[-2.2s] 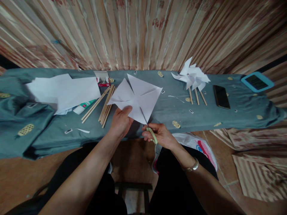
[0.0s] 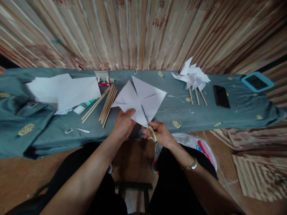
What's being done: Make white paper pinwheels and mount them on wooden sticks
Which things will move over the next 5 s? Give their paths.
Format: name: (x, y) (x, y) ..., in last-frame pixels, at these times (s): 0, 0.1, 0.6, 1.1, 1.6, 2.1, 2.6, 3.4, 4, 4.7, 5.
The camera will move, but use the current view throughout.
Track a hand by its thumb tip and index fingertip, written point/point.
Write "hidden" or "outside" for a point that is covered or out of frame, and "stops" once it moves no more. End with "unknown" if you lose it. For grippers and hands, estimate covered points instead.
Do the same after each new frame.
white paper square with diagonal slits: (139, 100) (140, 101) (140, 101) (140, 101) (139, 102) (135, 100) (138, 109) stops
green-handled scissors: (149, 127) (149, 127) (149, 126) (149, 126) (149, 126) (148, 130) (169, 110) (172, 107) stops
left hand: (138, 110)/(136, 108) (138, 110)/(136, 108) (138, 110)/(137, 109) (138, 111)/(136, 110) (138, 110)/(136, 110) (135, 109)/(132, 104) (138, 113)/(136, 108) (128, 118)/(134, 107) (134, 122)/(138, 114) (131, 121)/(135, 113) (132, 124)/(136, 118)
right hand: (140, 133)/(143, 133) (140, 133)/(143, 133) (139, 132)/(143, 133) (139, 132)/(144, 133) (139, 133)/(144, 133) (140, 139)/(143, 135) (171, 116)/(178, 107) (157, 109)/(155, 104) (142, 127)/(139, 115) (117, 106)/(112, 104) (104, 100)/(99, 96)

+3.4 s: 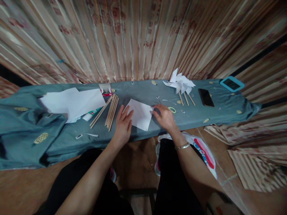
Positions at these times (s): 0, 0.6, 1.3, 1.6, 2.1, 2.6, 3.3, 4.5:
green and white glue stick: (92, 113) (92, 113) (92, 113) (92, 113) (92, 114) (95, 113) (139, 104) (145, 101)
white glue stick cap: (87, 117) (87, 117) (87, 117) (87, 117) (85, 120) (87, 118) (132, 110) (123, 106)
left hand: (131, 121)/(135, 111) (136, 124)/(139, 117) (133, 123)/(136, 117) (134, 126)/(137, 121) (136, 128)/(139, 126) (133, 128)/(138, 126) (138, 109)/(138, 110) (125, 108)/(124, 100)
right hand: (154, 112)/(152, 108) (143, 128)/(140, 118) (121, 111)/(116, 110) (109, 108)/(104, 105) (102, 112)/(99, 108) (108, 114)/(113, 109) (144, 104)/(145, 104) (145, 103)/(146, 106)

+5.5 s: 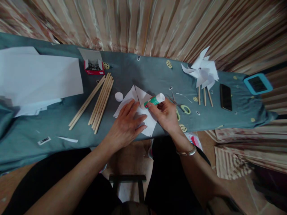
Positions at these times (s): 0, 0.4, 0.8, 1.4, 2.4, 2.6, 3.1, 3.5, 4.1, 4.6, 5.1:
green and white glue stick: (154, 102) (150, 101) (148, 101) (147, 102) (149, 103) (150, 104) (151, 103) (150, 101) (150, 100) (163, 95) (159, 101)
left hand: (145, 127)/(147, 119) (145, 127)/(147, 118) (145, 127)/(146, 118) (145, 127)/(146, 118) (145, 127)/(147, 118) (146, 128)/(147, 117) (145, 128)/(147, 117) (146, 128)/(147, 117) (146, 127)/(147, 118) (131, 111)/(135, 98) (119, 99)/(117, 89)
right hand: (147, 104)/(150, 104) (144, 106)/(148, 105) (142, 106)/(146, 105) (140, 107)/(144, 106) (143, 109)/(147, 108) (144, 109)/(147, 108) (145, 108)/(148, 106) (144, 106)/(148, 105) (142, 105)/(146, 106) (165, 92)/(161, 96) (160, 102)/(156, 98)

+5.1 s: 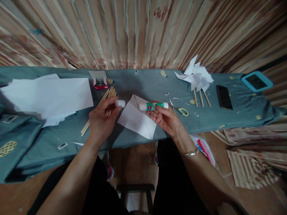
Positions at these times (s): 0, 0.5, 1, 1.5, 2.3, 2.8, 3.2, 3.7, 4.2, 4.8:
green and white glue stick: (154, 106) (150, 112) (148, 113) (141, 119) (116, 110) (118, 114) (102, 109) (70, 128) (87, 117) (88, 116)
white glue stick cap: (120, 104) (129, 113) (130, 114) (127, 121) (108, 118) (113, 123) (96, 119) (59, 141) (79, 127) (81, 126)
left hand: (121, 107)/(119, 99) (130, 115)/(128, 109) (130, 115)/(129, 110) (136, 125)/(131, 116) (112, 117)/(110, 112) (117, 121)/(114, 115) (102, 116)/(97, 110) (67, 137)/(64, 131) (86, 124)/(81, 118) (113, 137)/(113, 129)
right hand: (155, 107)/(152, 104) (151, 114)/(149, 108) (149, 115)/(147, 109) (141, 120)/(139, 116) (145, 119)/(142, 113) (148, 120)/(145, 115) (148, 120)/(145, 116) (149, 121)/(146, 117) (145, 120)/(142, 116) (154, 120)/(148, 117)

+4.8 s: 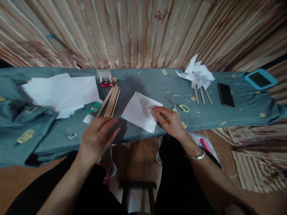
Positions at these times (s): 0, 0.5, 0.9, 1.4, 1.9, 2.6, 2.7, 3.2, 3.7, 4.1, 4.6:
left hand: (117, 128)/(118, 121) (143, 127)/(144, 121) (143, 129)/(143, 123) (142, 128)/(145, 125) (141, 124)/(143, 124) (140, 123)/(143, 119) stops
right hand: (155, 114)/(150, 111) (155, 119)/(147, 116) (158, 122)/(147, 116) (158, 123)/(148, 119) (149, 123)/(148, 119) (146, 115)/(146, 116) (146, 115)/(146, 116) (146, 114)/(146, 115) (146, 114)/(143, 113) (147, 114)/(142, 112) (145, 118)/(139, 113)

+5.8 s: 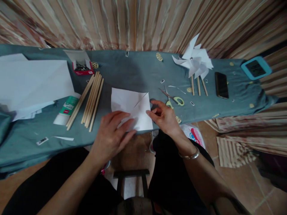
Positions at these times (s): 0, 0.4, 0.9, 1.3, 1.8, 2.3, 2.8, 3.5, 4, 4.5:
left hand: (130, 129)/(134, 121) (116, 126)/(120, 117) (119, 122)/(124, 120) (125, 122)/(125, 113) (126, 121)/(128, 118) (126, 120)/(127, 119) (126, 120)/(127, 119) (126, 121)/(129, 118) (130, 123)/(133, 118) (130, 122)/(132, 119)
right hand: (148, 111)/(149, 103) (150, 112)/(151, 104) (152, 107)/(149, 101) (144, 120)/(139, 118) (142, 127)/(137, 122) (142, 126)/(133, 119) (141, 125)/(132, 117) (138, 123)/(130, 116) (138, 119)/(131, 118) (139, 120)/(131, 116)

